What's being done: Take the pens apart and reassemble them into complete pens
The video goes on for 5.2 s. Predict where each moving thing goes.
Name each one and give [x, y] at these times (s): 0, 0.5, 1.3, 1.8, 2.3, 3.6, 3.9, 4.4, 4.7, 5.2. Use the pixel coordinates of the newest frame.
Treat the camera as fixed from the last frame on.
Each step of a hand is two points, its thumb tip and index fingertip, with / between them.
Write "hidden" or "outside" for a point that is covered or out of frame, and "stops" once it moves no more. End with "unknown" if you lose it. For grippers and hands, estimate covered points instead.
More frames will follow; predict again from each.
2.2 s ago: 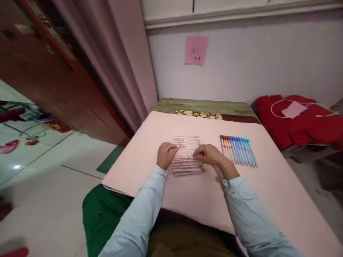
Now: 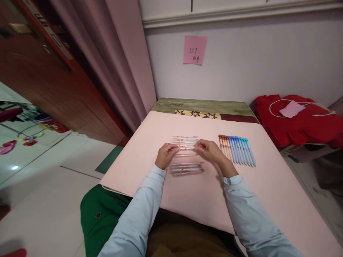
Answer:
right hand: [196, 148]/[198, 151] [197, 150]/[198, 149] [196, 150]/[195, 151] [193, 153]/[195, 151] [194, 152]/[197, 152] [195, 154]/[199, 156] [195, 154]/[198, 154] [197, 158]/[199, 154] [200, 160]/[199, 155] [200, 154]/[197, 152]

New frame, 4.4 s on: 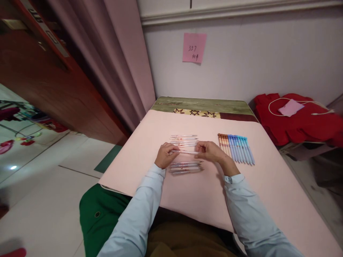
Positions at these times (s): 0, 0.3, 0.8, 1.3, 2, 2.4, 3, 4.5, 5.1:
white pen with red print: hidden hidden [184, 158] [184, 158] [184, 158] [184, 156] [184, 150] [186, 152] [186, 152]
left hand: [180, 152]/[180, 151] [180, 155]/[180, 150] [180, 152]/[179, 149] [177, 151]/[176, 146] [175, 149]/[175, 146] [181, 156]/[180, 152] [178, 152]/[180, 148] [179, 153]/[182, 152] [180, 154]/[181, 155]
right hand: [196, 157]/[198, 153] [199, 159]/[198, 154] [199, 153]/[196, 151] [198, 152]/[199, 151] [201, 147]/[201, 148] [195, 157]/[195, 155] [191, 149]/[196, 158] [193, 155]/[195, 151] [195, 154]/[198, 157]

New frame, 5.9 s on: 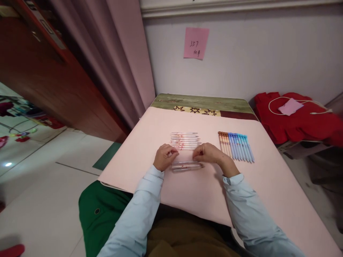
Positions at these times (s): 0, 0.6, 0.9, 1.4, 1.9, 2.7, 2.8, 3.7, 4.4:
white patterned pen: [185, 162] [186, 152] stops
right hand: [197, 159]/[195, 161] [196, 155]/[196, 155] [191, 149]/[193, 157] [191, 150]/[193, 155] [195, 149]/[198, 159] [196, 153]/[198, 157] [194, 156]/[196, 152] [195, 155]/[197, 153] [194, 155]/[196, 155]

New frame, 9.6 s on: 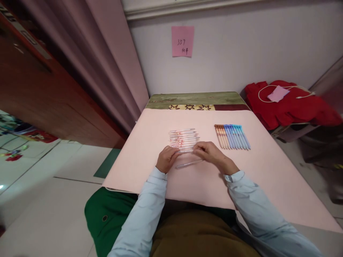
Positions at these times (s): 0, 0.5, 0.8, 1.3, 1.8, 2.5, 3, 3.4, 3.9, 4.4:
white patterned pen: [189, 164] [189, 164] [189, 164] [189, 164] [189, 164] [189, 164] [189, 164] [189, 164] [189, 164] [186, 152]
right hand: [194, 151]/[196, 154] [195, 152]/[197, 149] [195, 150]/[198, 153] [196, 151]/[197, 151] [196, 155]/[197, 151] [199, 154]/[198, 151] [199, 151]/[198, 150] [198, 148]/[198, 148] [198, 167]/[197, 161] [192, 151]/[196, 158]

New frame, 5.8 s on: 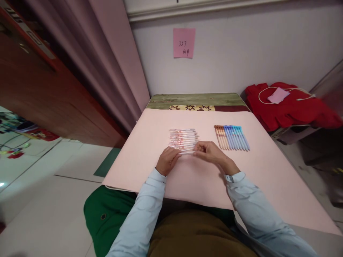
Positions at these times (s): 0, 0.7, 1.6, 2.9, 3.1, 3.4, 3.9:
left hand: [180, 156]/[183, 153] [180, 156]/[180, 152] [181, 155]/[170, 138] [160, 134]/[166, 130] [172, 140]/[168, 129] [181, 153]/[180, 128] [181, 158]/[182, 132]
right hand: [194, 154]/[197, 154] [198, 155]/[200, 150] [217, 135]/[209, 130] unknown

